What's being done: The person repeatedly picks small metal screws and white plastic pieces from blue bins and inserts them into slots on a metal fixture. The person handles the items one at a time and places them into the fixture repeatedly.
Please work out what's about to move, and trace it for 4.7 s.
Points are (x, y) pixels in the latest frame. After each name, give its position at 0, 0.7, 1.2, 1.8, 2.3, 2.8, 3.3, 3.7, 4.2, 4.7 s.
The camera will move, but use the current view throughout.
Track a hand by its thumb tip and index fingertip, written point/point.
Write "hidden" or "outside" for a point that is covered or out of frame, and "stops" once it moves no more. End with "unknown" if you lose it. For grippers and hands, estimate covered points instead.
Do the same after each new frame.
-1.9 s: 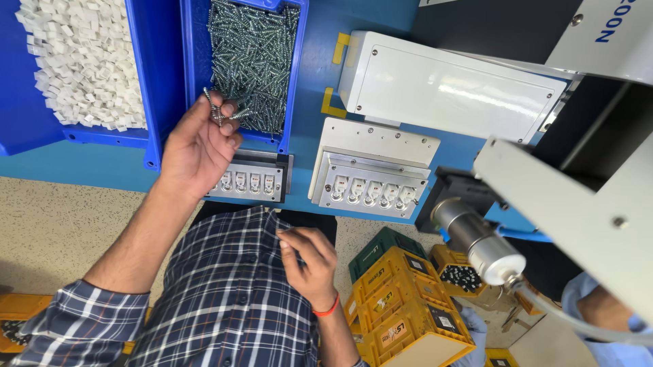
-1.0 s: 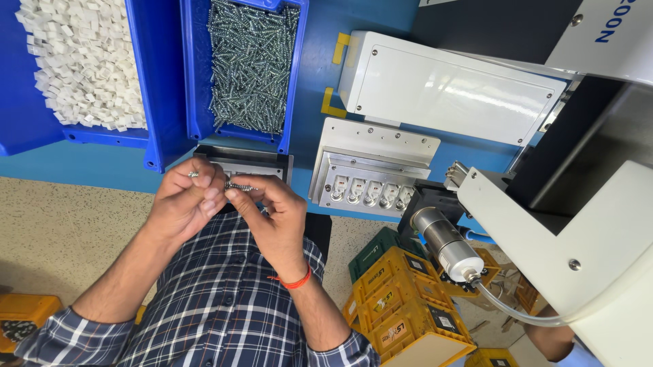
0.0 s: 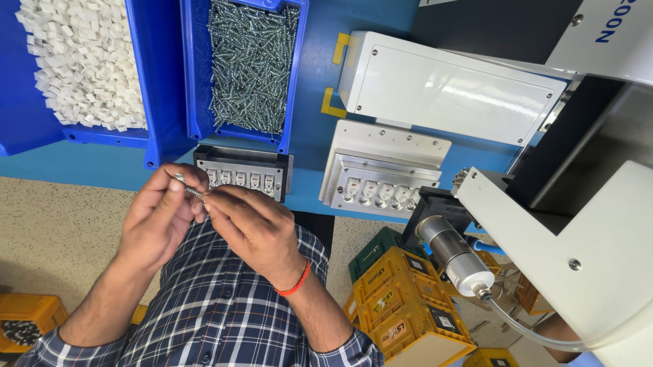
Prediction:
bunch of metal screws: (191, 190) (178, 184) (202, 202) (201, 195) (203, 194) (218, 194) (194, 193) (200, 198) (176, 192) (190, 208)
left hand: (175, 182)/(194, 183) (172, 186)/(189, 181) (206, 210)/(215, 198) (206, 201)/(214, 206) (207, 200)/(218, 201) (218, 199)/(233, 199) (196, 196)/(211, 195) (204, 206)/(219, 194) (177, 196)/(194, 189) (192, 214)/(204, 201)
right hand: (209, 209)/(210, 195) (244, 167)/(241, 142) (215, 222)/(214, 207) (261, 206)/(264, 202) (264, 192)/(266, 185) (232, 218)/(235, 211) (257, 190)/(255, 182) (217, 217)/(212, 203) (241, 196)/(239, 187) (207, 213)/(200, 201)

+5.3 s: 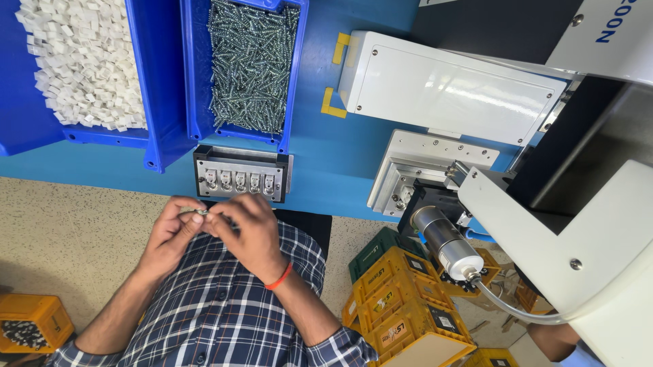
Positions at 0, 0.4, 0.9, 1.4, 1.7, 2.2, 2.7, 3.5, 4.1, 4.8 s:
bunch of metal screws: (198, 212) (198, 226) (196, 215) (181, 196) (182, 200) hidden hidden hidden hidden hidden
left hand: (196, 220)/(202, 209) (195, 232)/(197, 221) (198, 221)/(207, 207) (181, 199)/(193, 194) (180, 204)/(187, 191) (200, 210)/(203, 201) (186, 197)/(193, 193) (160, 194)/(170, 195) (202, 198)/(206, 184) (89, 49)/(99, 39)
right hand: (213, 219)/(218, 210) (208, 224)/(206, 218) (206, 223)/(203, 212) (223, 198)/(227, 194) (228, 186)/(227, 178) (200, 214)/(200, 204) (195, 221)/(195, 215) (215, 190)/(213, 182) (209, 190)/(211, 190) (246, 222)/(251, 209)

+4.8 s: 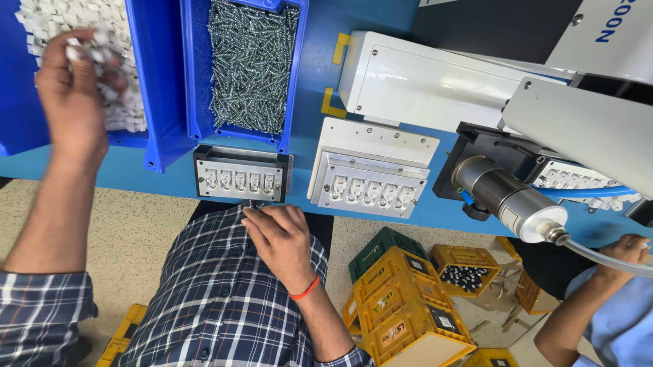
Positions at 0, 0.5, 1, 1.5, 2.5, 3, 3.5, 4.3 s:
handful of white plastic pieces: (92, 51) (81, 79) (81, 164) (186, 244) (191, 208) (211, 206) (208, 212) (206, 206)
left hand: (87, 53)/(97, 43) (55, 64)/(77, 73) (55, 147)/(84, 172) (185, 218)/(197, 231) (196, 209)/(205, 201) (220, 211)/(226, 202) (208, 201)/(225, 195) (204, 208)/(215, 197)
right hand: (243, 225)/(248, 212) (232, 225)/(238, 209) (153, 249)/(162, 221) (199, 237)/(194, 227) (267, 186)/(268, 180) (230, 223)/(233, 206) (254, 190)/(252, 183) (219, 215)/(217, 197)

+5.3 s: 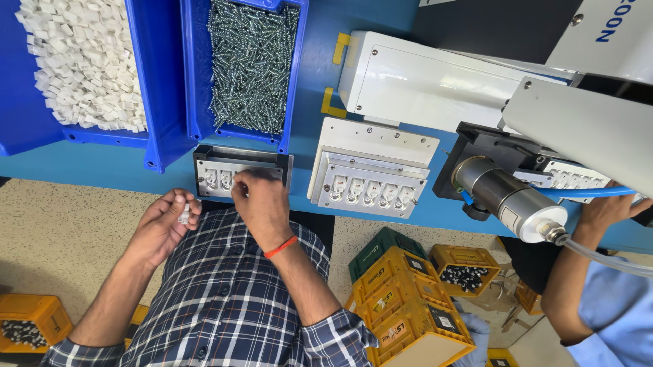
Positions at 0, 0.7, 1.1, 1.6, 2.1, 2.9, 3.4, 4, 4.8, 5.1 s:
handful of white plastic pieces: (185, 213) (183, 208) (192, 202) (190, 208) (177, 213) hidden hidden hidden hidden hidden
bunch of white switch assemblies: (225, 179) (225, 179) (225, 179) (225, 179) (225, 179) (225, 179) (225, 179) (225, 179) (238, 186) (198, 194)
left hand: (180, 197)/(193, 199) (178, 197)/(197, 190) (193, 202)/(203, 198) (188, 195)/(208, 187) (175, 199)/(190, 188) (136, 185)/(150, 174) (125, 165)/(126, 160) (190, 194)/(186, 178) (236, 194)/(233, 178) (185, 195)/(200, 186)
right hand: (235, 186)/(235, 180) (239, 182)/(236, 180) (207, 208)/(197, 194) (227, 187)/(224, 180) (224, 176)/(221, 173) (197, 196)/(196, 188) (211, 180)/(207, 175) (211, 175)/(210, 175) (252, 191)/(250, 180) (270, 191)/(261, 178)

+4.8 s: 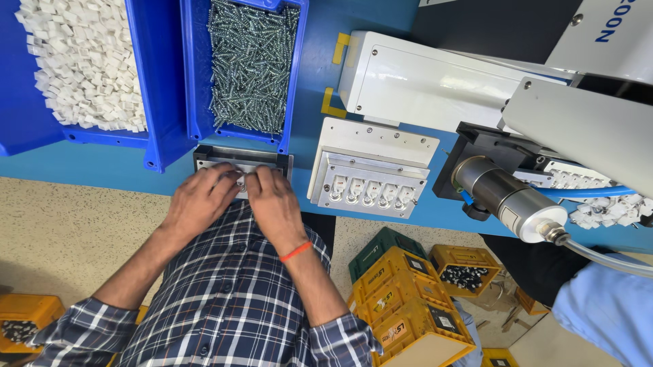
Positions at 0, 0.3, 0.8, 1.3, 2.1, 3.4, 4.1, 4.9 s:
five-slot metal fixture plate: (241, 180) (241, 180) (241, 180) (238, 186) (459, 214) (467, 215) stops
five-slot metal fixture plate: (371, 191) (371, 191) (371, 191) (371, 191) (390, 196) (274, 179) stops
five-slot metal fixture plate: hidden hidden hidden hidden hidden (376, 200) (389, 190) (389, 190)
bunch of white switch assemblies: (241, 182) (200, 190) (114, 186) hidden hidden hidden hidden hidden
left hand: (237, 192)/(234, 176) (186, 193)/(201, 184) (94, 178)/(107, 176) outside (377, 194)/(397, 169) (285, 224)/(278, 187) (305, 239)/(302, 220) (275, 106)/(280, 93)
right hand: (254, 190)/(251, 178) (271, 189)/(263, 176) (147, 206)/(130, 190) (245, 191)/(236, 165) (461, 228)/(473, 219) (372, 221)/(379, 170) (485, 160)/(519, 136) (463, 203)/(472, 197)

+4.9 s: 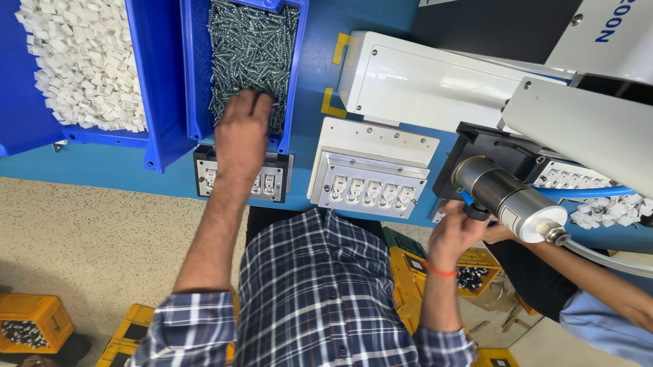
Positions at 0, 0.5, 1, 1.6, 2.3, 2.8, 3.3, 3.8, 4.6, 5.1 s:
bunch of metal screws: hidden (244, 106) (251, 99) (232, 112) (239, 201) (243, 247) (224, 237) (194, 219) (210, 215) (222, 218)
left hand: (262, 107)/(267, 94) (239, 100)/(241, 95) (259, 103)/(257, 92) (208, 68)/(233, 94) (237, 203)/(250, 195) (235, 244)/(245, 235) (228, 231)/(236, 228) (193, 209)/(204, 207) (212, 220)/(219, 212) (221, 222)/(226, 214)
right hand: (451, 203)/(461, 197) (361, 239)/(363, 232) (319, 248)/(321, 239) (314, 240)/(315, 232) (270, 243)/(273, 225) (244, 245)/(237, 230) (236, 243)/(235, 229) (265, 200)/(268, 193) (266, 191)/(266, 185) (251, 207)/(250, 197)

